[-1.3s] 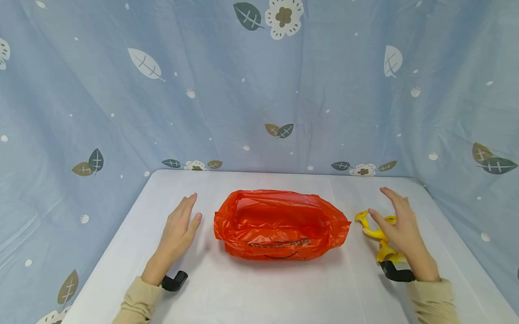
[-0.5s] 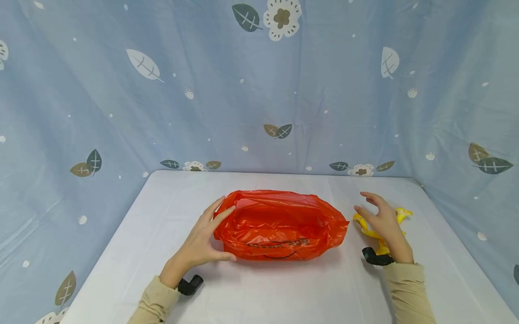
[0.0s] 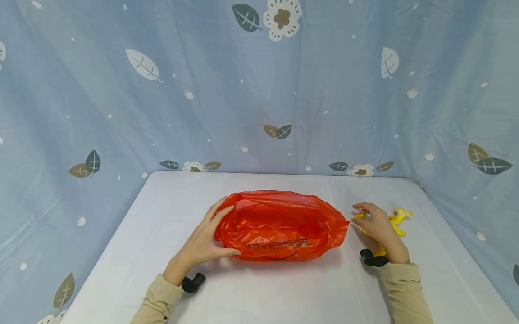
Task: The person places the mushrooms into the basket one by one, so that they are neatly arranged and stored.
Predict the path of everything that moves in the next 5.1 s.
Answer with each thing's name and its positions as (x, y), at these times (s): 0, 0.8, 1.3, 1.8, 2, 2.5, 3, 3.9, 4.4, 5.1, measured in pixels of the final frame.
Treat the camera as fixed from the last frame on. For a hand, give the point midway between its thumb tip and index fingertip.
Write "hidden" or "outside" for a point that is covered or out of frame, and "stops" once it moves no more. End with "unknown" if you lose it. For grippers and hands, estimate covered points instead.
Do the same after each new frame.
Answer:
yellow chanterelle mushroom: (359, 216) (358, 217) (357, 213) (360, 207) (360, 204) (362, 197) (359, 190) (315, 174) (282, 177) (258, 202)
right hand: (353, 215) (355, 219) (354, 213) (360, 207) (360, 203) (364, 194) (362, 186) (317, 169) (280, 175) (256, 201)

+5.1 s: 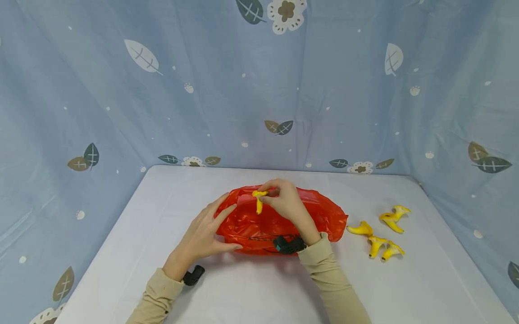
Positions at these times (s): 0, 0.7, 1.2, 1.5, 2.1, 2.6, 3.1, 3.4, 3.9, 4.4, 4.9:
yellow chanterelle mushroom: (259, 199) (256, 205) (251, 207) (249, 213) (250, 221) (252, 219) (252, 218) (253, 218) (252, 214) (252, 209) (252, 209)
right hand: (257, 197) (252, 202) (248, 204) (247, 210) (244, 217) (246, 215) (246, 212) (246, 212) (247, 213) (247, 206) (267, 201)

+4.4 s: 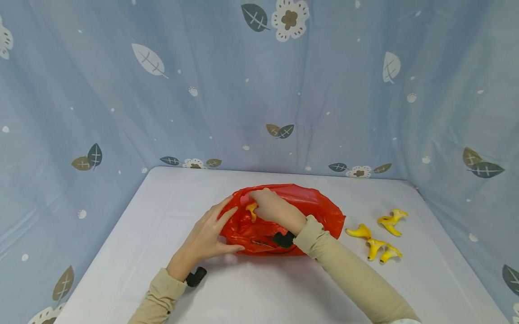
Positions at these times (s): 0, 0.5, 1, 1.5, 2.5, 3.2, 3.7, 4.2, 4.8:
yellow chanterelle mushroom: (360, 232) (360, 232) (360, 232) (360, 232) (360, 232) (360, 224) (358, 214) (356, 204) (355, 193)
right hand: (249, 207) (269, 202) (325, 188) (359, 194) (364, 229) (364, 223) (362, 213) (360, 203) (359, 194)

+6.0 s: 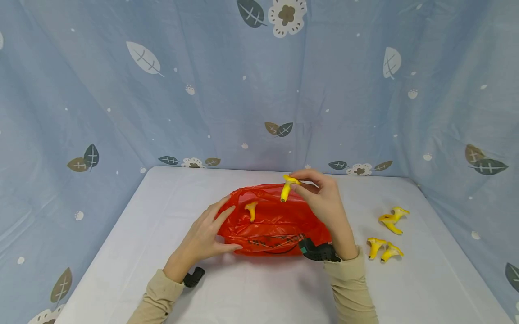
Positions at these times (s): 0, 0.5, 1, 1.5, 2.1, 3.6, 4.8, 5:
yellow chanterelle mushroom: (287, 185) (267, 203) (269, 213) (274, 212) stops
right hand: (289, 182) (266, 200) (267, 209) (272, 208) (275, 206) (275, 204) (310, 199) (340, 198)

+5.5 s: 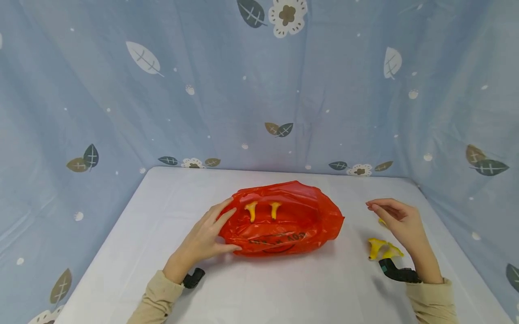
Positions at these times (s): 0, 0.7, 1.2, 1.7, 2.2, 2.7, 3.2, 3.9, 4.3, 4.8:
yellow chanterelle mushroom: (375, 246) (375, 246) (374, 247) (369, 244) (366, 237) (361, 230) (357, 217) (342, 198) (329, 191) (296, 188)
right hand: (373, 208) (375, 245) (376, 245) (371, 242) (368, 236) (363, 230) (359, 216) (346, 196) (332, 188) (297, 184)

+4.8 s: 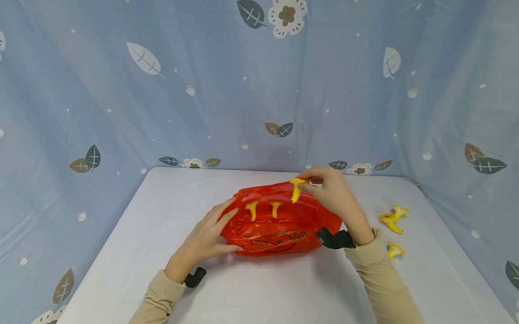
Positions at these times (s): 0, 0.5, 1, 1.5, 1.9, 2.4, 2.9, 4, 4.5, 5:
yellow chanterelle mushroom: (297, 187) (277, 200) (286, 209) (292, 209) (297, 210) (298, 210) (298, 209) (300, 213) stops
right hand: (297, 184) (275, 195) (285, 204) (291, 204) (299, 207) (299, 208) (299, 207) (300, 229) (300, 232) (322, 214)

